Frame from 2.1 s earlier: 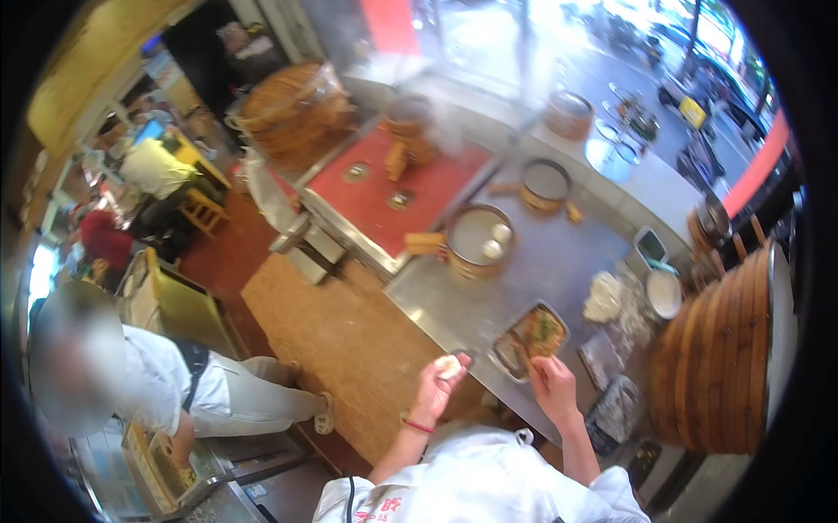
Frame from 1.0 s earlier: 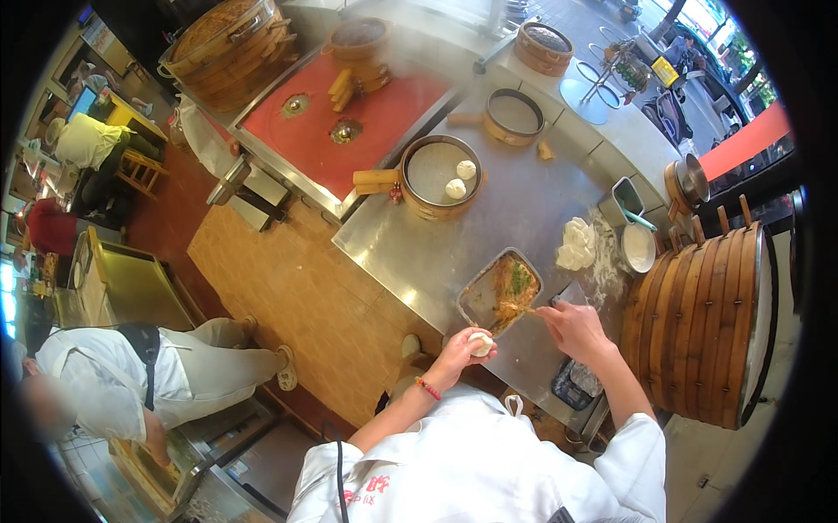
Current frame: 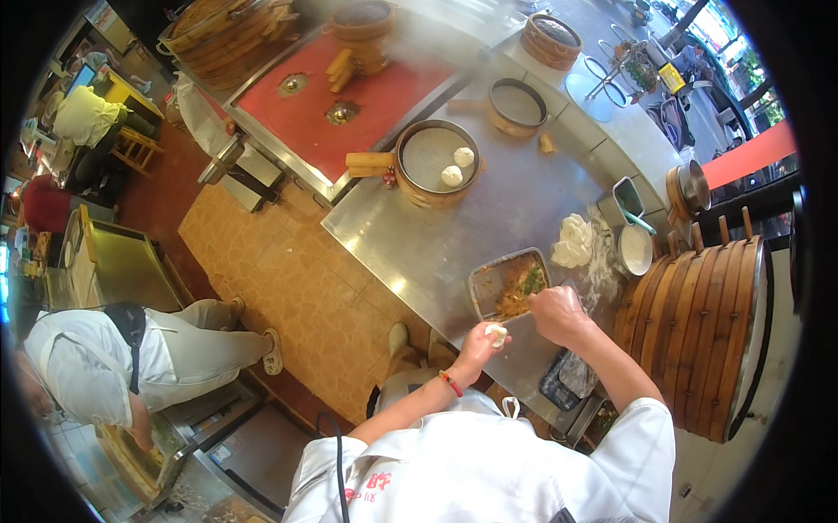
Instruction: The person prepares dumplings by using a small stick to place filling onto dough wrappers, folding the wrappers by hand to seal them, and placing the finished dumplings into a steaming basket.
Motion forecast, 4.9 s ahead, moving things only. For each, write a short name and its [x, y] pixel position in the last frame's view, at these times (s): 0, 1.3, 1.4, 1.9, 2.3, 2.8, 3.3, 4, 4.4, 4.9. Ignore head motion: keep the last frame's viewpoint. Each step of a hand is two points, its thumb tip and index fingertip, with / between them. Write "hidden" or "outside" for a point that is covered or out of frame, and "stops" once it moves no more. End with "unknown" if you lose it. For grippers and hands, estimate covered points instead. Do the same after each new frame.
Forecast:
wooden filling stick: [521, 302] [508, 311] [510, 308] [525, 305] [510, 313] [493, 311] [452, 315] [543, 319] [530, 315] [517, 299]
white dough dumpling wrapper: [495, 335] [489, 296] [492, 286] [471, 280] [457, 282] [448, 283] [414, 286] [439, 302] [467, 311] [457, 332]
left hand: [496, 330]/[503, 326] [466, 278]/[499, 283] [464, 267]/[501, 271] [453, 263]/[477, 263] [452, 273]/[461, 264] [429, 270]/[452, 266] [404, 278]/[414, 268] [438, 297]/[444, 286] [465, 307]/[472, 299] [457, 326]/[462, 319]
right hand: [543, 315]/[541, 315] [520, 339]/[520, 323] [519, 342]/[522, 325] [541, 338]/[543, 323] [522, 336]/[522, 323] [515, 339]/[513, 326] [487, 340]/[480, 329] [559, 340]/[557, 331] [542, 327]/[540, 325] [529, 313]/[530, 313]

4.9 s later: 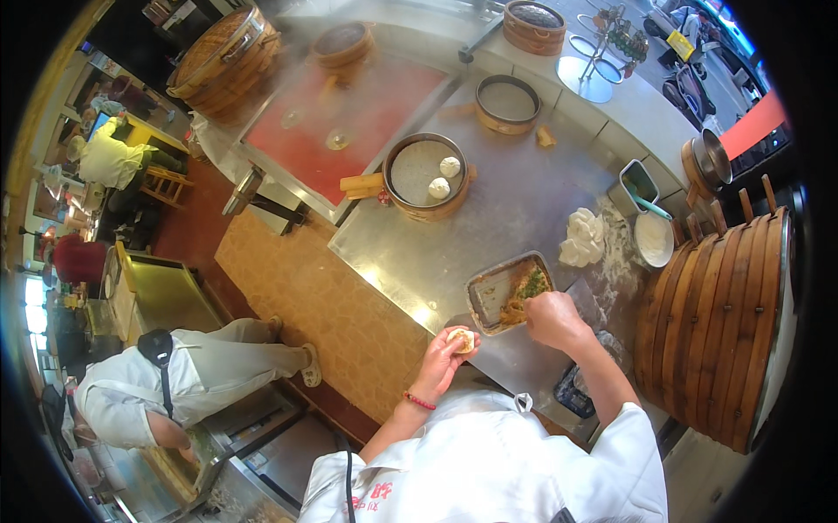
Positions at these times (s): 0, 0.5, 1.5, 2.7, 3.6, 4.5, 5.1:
wooden filling stick: [520, 305] [520, 324] [516, 332] hidden hidden hidden hidden
white dough dumpling wrapper: [461, 341] [454, 330] [476, 300] [474, 315] [486, 313] [487, 320] [488, 320]
left hand: [460, 336]/[466, 328] [454, 325]/[460, 317] [477, 293]/[483, 285] [483, 314]/[489, 302] [480, 307]/[492, 294] [487, 320]/[495, 305] [488, 319]/[494, 307]
right hand: [533, 319]/[535, 319] [546, 325]/[539, 327] [531, 353]/[529, 343] [491, 317]/[490, 312] [496, 316]/[500, 312] [499, 323]/[505, 319] [498, 326]/[503, 320]

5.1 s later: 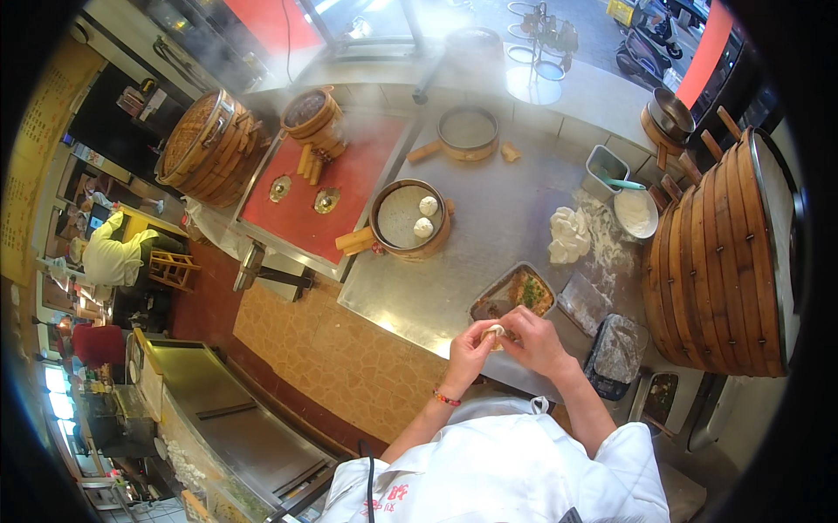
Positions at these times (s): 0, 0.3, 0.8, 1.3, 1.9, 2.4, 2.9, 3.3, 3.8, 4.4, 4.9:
white dough dumpling wrapper: [494, 335] [494, 331] [494, 326] [495, 326] [490, 321] [493, 320] [489, 322] [491, 325] [491, 323] [495, 316] [488, 321]
left hand: [494, 334]/[498, 322] [487, 326]/[498, 314] [493, 326]/[498, 313] [492, 325]/[498, 306] [490, 320]/[496, 309] [481, 313]/[494, 302] [487, 320]/[493, 309] [488, 326]/[494, 311] [491, 322]/[493, 310] [489, 319]/[491, 299] [466, 306]/[497, 311]
right hand: [503, 337]/[506, 331] [506, 332]/[508, 329] [504, 327]/[508, 322] [508, 326]/[512, 323] [499, 322]/[502, 317] [504, 322]/[506, 317] [498, 324]/[501, 320] stops

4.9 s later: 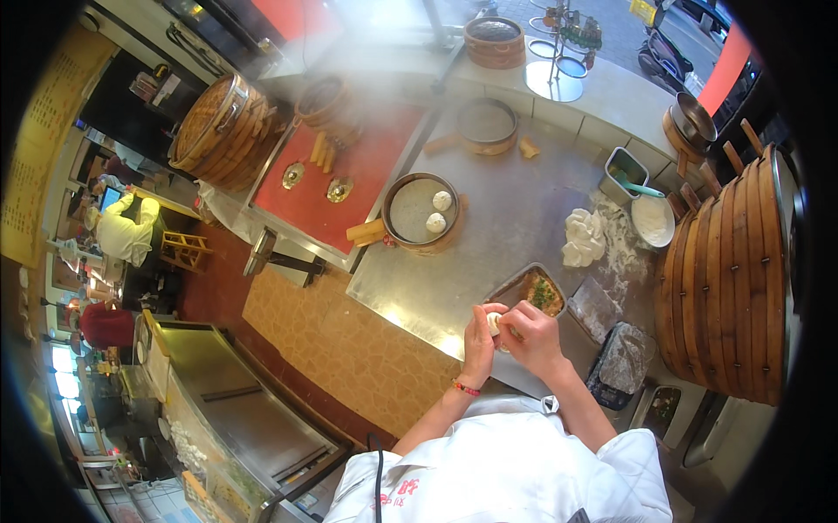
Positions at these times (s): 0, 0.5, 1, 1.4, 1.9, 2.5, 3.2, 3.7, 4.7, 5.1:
white dough dumpling wrapper: [495, 323] [500, 326] [488, 317] [453, 289] [418, 232] stops
white dough dumpling wrapper: hidden hidden hidden hidden hidden hidden hidden [566, 257] [508, 286] [489, 293]
left hand: [474, 306]/[505, 312] [487, 298]/[510, 322] [474, 286]/[499, 316] [441, 257]/[470, 286] [390, 258]/[410, 258] [395, 272]/[407, 272] [452, 273]/[460, 276] [479, 290]/[485, 292] [481, 270]/[514, 270] [474, 273]/[502, 270]
right hand: [504, 323]/[506, 320] [511, 327]/[515, 324] [498, 319]/[502, 315] [463, 291]/[463, 287] [428, 235]/[428, 233] [425, 234]/[425, 234] [614, 276]/[616, 266] [574, 257]/[564, 241] [529, 261]/[525, 254] [491, 254]/[500, 240]

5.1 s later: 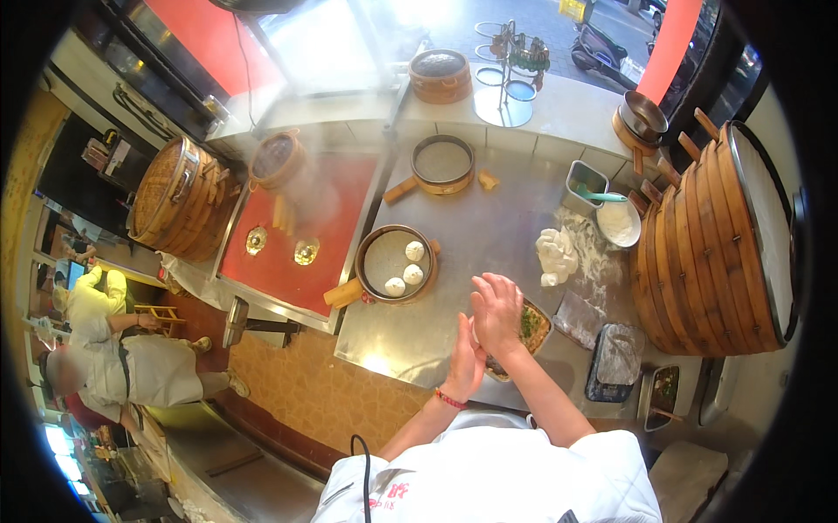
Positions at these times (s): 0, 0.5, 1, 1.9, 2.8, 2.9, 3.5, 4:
wooden filling stick: [523, 364] [518, 362] [536, 348] [523, 347] [518, 356] [520, 355] [543, 352] [537, 354]
white dough dumpling wrapper: [477, 331] [456, 344] [483, 386] [494, 384] [489, 350] [492, 345] [492, 330] [493, 327]
left hand: [461, 317]/[486, 308] [453, 338]/[462, 332] [486, 383]/[492, 377] [495, 381]/[502, 375] [482, 347]/[495, 340] [480, 340]/[496, 334] [487, 321]/[496, 313] [479, 317]/[495, 309]
right hand: [474, 296]/[479, 280] [536, 386]/[540, 360] [560, 374]/[550, 353] [542, 365]/[541, 361] [539, 374]/[533, 361] [536, 375]/[531, 360] [549, 372]/[547, 357] [553, 373]/[549, 359]

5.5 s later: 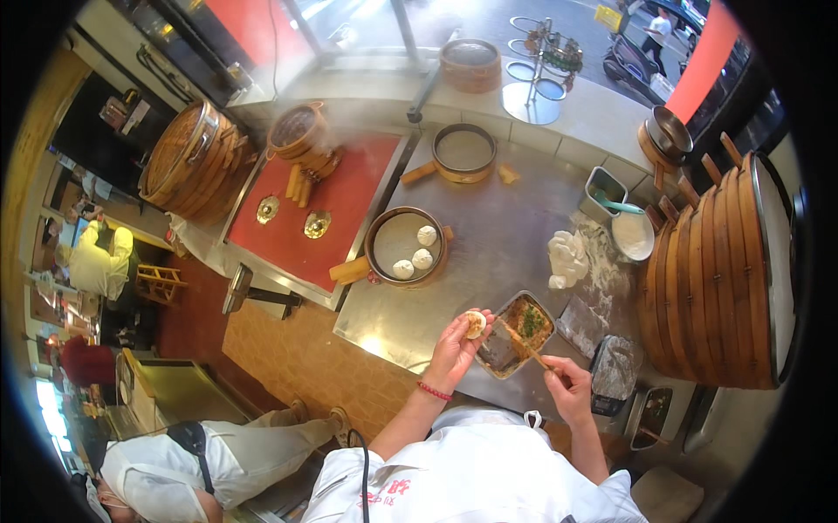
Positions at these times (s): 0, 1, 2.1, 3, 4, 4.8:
wooden filling stick: [529, 349] [517, 357] [531, 380] stops
white dough dumpling wrapper: [473, 324] [482, 329] [486, 345] [491, 345] [499, 345] [509, 347]
left hand: [464, 316]/[477, 311] [480, 322]/[486, 315] [493, 344]/[490, 319] [495, 345]/[500, 331] [496, 341]/[505, 331] [506, 342]/[514, 329]
right hand: [546, 373]/[543, 360] [525, 382]/[524, 372] [501, 343]/[503, 338] [505, 347]/[508, 343] [510, 347]/[514, 342] [520, 347]/[524, 342]

